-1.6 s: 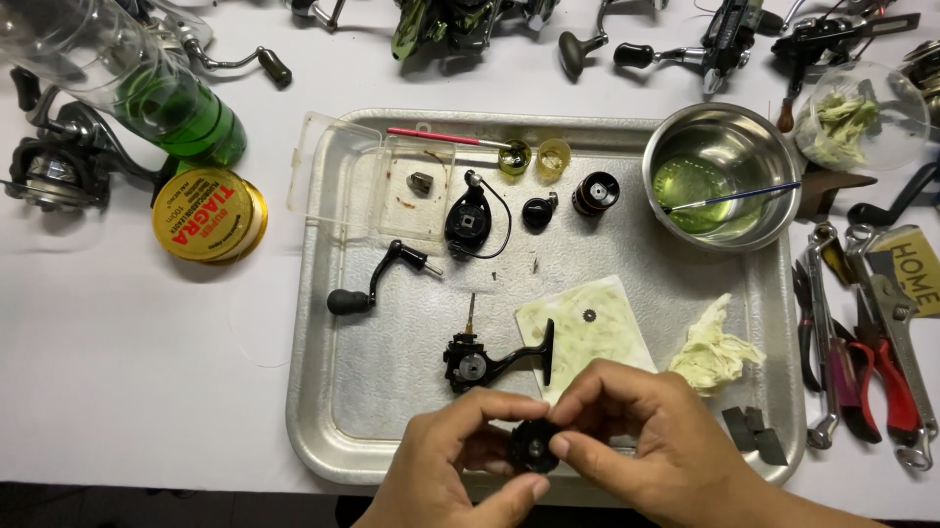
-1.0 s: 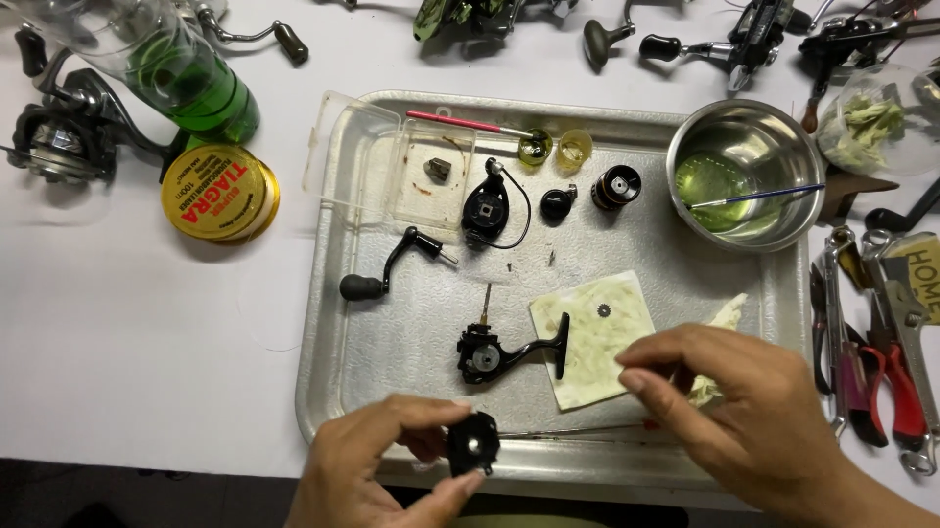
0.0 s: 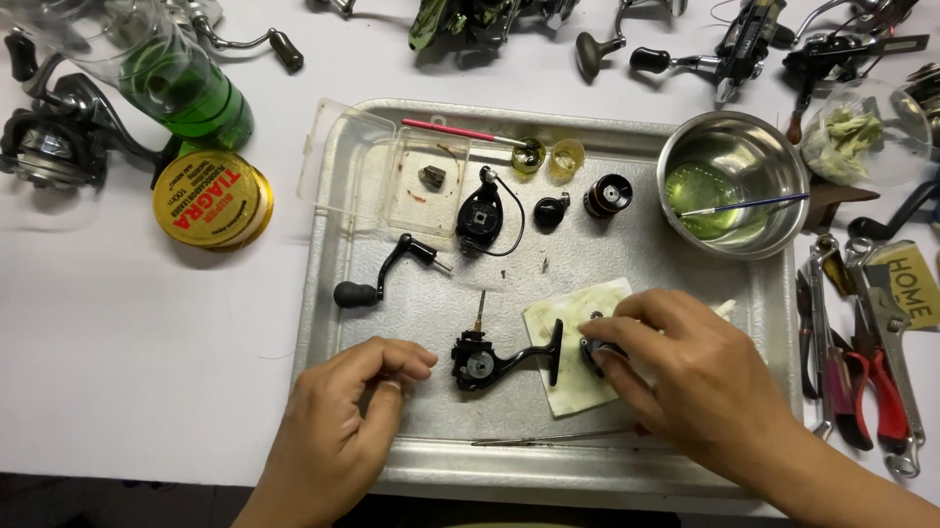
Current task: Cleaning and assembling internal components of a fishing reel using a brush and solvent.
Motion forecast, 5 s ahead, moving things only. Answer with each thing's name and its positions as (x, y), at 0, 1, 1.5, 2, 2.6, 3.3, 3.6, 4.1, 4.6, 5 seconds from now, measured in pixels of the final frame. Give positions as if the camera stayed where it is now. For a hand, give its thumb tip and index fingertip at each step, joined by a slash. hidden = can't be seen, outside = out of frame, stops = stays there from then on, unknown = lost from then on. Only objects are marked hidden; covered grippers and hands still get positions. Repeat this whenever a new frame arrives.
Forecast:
black reel body with shaft: (476, 361) (529, 339) (537, 335) (551, 325) (547, 323) (540, 317) (536, 315) (531, 308) (523, 286) (526, 289)
red-handled brush: (463, 132) (463, 132) (463, 132) (448, 126) (475, 75) (582, 73) (573, 114) (547, 143) (735, 226) (664, 272)
left hand: (389, 383)/(425, 381) (510, 345)/(531, 311) (531, 350)/(545, 312) (542, 348)/(552, 308) (535, 345)/(541, 303) (530, 336)/(536, 300) (524, 330)/(531, 296) (520, 320)/(524, 291) (518, 307)/(510, 271) (524, 313)/(513, 277)
right hand: (598, 355)/(590, 326) (602, 316)/(583, 313) (624, 227)/(617, 217) (484, 117)/(499, 121) (487, 77)/(486, 85) (554, 96)/(569, 81) (545, 131)/(559, 122) (531, 146)/(536, 139) (674, 250)/(722, 208) (606, 289)/(651, 251)

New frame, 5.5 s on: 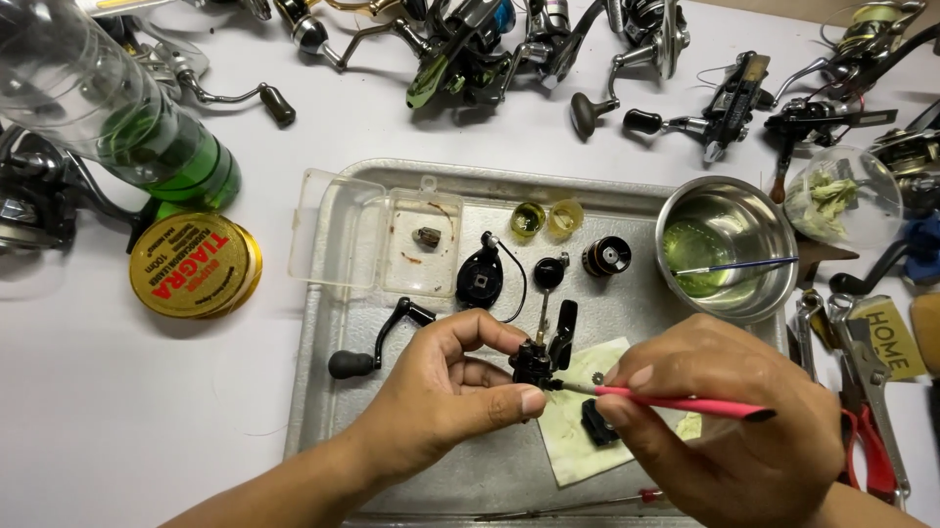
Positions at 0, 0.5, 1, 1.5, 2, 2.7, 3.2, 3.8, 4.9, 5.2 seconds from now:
black reel side cover: (598, 422) (598, 422) (598, 422) (598, 422) (598, 422) (598, 422) (598, 422) (598, 422) (600, 435) (603, 443)
black reel body with shaft: (535, 365) (533, 363) (529, 375) (531, 375) (531, 373) (541, 393) (548, 418) (542, 408) (530, 360) (537, 368)
red-handled brush: (661, 400) (673, 413) (648, 441) (671, 430) (680, 426) (780, 318) (474, 172) (456, 201) (474, 212) (474, 212)
left hand: (540, 401)/(517, 356) (536, 391)/(515, 353) (531, 370)/(512, 360) (524, 361)/(522, 363) (522, 357)/(527, 364) (534, 391)/(541, 379) (545, 421)/(550, 403) (540, 406)/(543, 388) (510, 370)/(527, 332) (517, 383)/(529, 336)
right hand: (602, 390)/(641, 377) (617, 391)/(647, 389) (584, 418)/(616, 419) (616, 426)/(640, 420) (629, 422)/(659, 421) (758, 324)/(785, 273) (493, 193)/(470, 172) (471, 213)/(462, 189) (617, 429)/(616, 411) (614, 441)/(597, 420)

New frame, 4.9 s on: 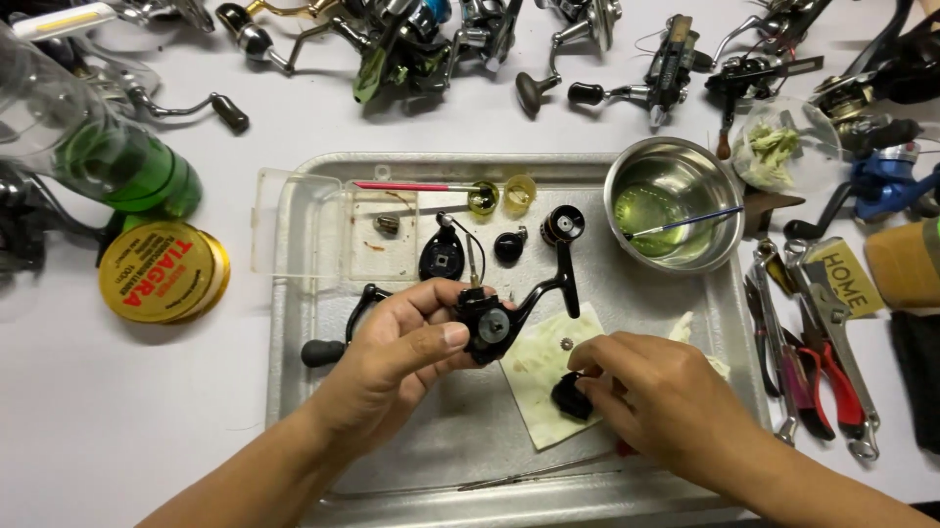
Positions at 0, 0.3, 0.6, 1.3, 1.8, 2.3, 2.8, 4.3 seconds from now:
black reel side cover: (573, 396) (576, 403) (598, 416) (591, 393) (601, 392) (522, 372) (521, 375) (520, 393)
black reel body with shaft: (488, 324) (495, 331) (499, 336) (504, 348) (507, 361) (512, 369) (513, 372) (514, 389)
left hand: (466, 333)/(486, 300) (475, 345)/(488, 303) (484, 361)/(488, 307) (495, 379)/(496, 322) (498, 397)/(492, 337) (504, 412)/(498, 349) (504, 417)/(492, 351) (514, 434)/(498, 365)
right hand: (589, 388)/(584, 371) (584, 399)/(567, 381) (608, 416)/(580, 411) (591, 404)/(587, 379) (634, 388)/(608, 376) (548, 393)/(558, 370) (526, 408)/(550, 387) (541, 406)/(545, 376)

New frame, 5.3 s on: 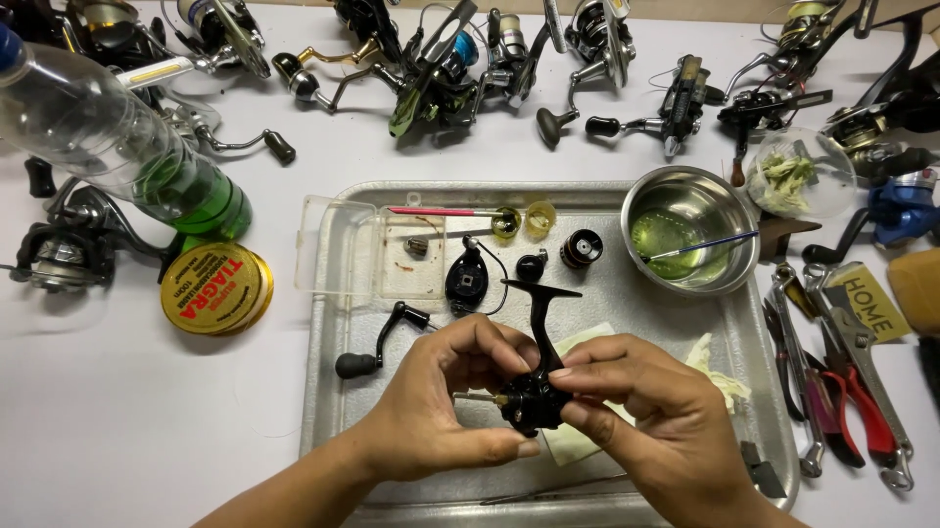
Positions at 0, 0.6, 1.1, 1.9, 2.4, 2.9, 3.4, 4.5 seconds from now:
black reel side cover: (536, 402) (534, 382) (536, 378) (422, 285) (440, 301) (449, 305) (461, 317) (481, 339)
black reel body with shaft: (532, 399) (530, 379) (532, 375) (417, 284) (436, 298) (445, 302) (456, 314) (477, 336)
left hand: (529, 446)/(515, 374) (530, 411)/(496, 344) (539, 412)/(514, 336) (421, 313)/(408, 261) (438, 312)/(436, 277) (443, 315)/(451, 282) (460, 328)/(460, 295) (488, 350)/(465, 323)
right hand: (566, 412)/(556, 380) (556, 400)/(550, 357) (558, 397)/(561, 363) (643, 331)/(628, 315) (494, 336)/(502, 323) (493, 329)/(521, 328) (521, 342)/(525, 354) (516, 334)/(519, 339)

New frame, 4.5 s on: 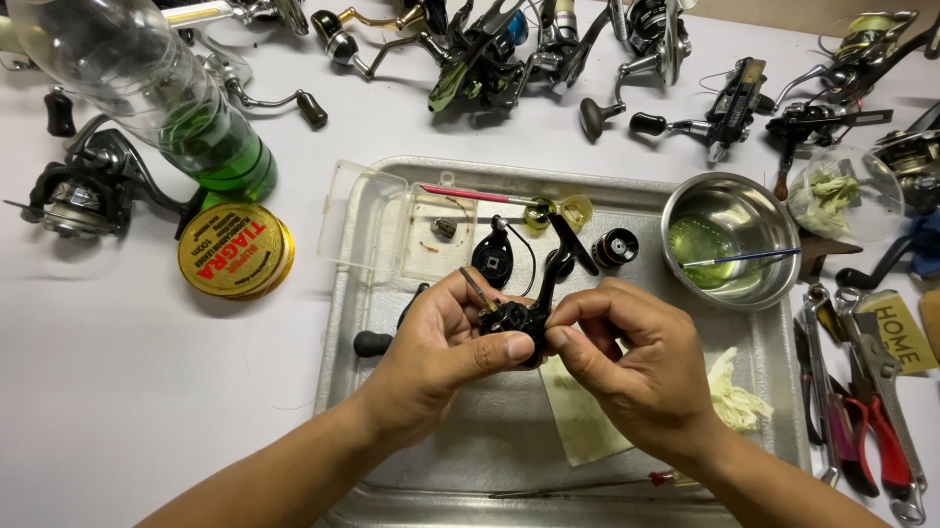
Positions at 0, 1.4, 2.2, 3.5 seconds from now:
long screwdriver with clear and red handle: (602, 487) (602, 487) (602, 487) (726, 438)
left hand: (525, 344)/(500, 313) (511, 341)/(481, 306) (511, 350)/(486, 314) (522, 371)/(481, 320)
right hand: (553, 331)/(553, 336) (723, 361)/(719, 343) (752, 446)/(733, 440) (824, 477)/(808, 434)

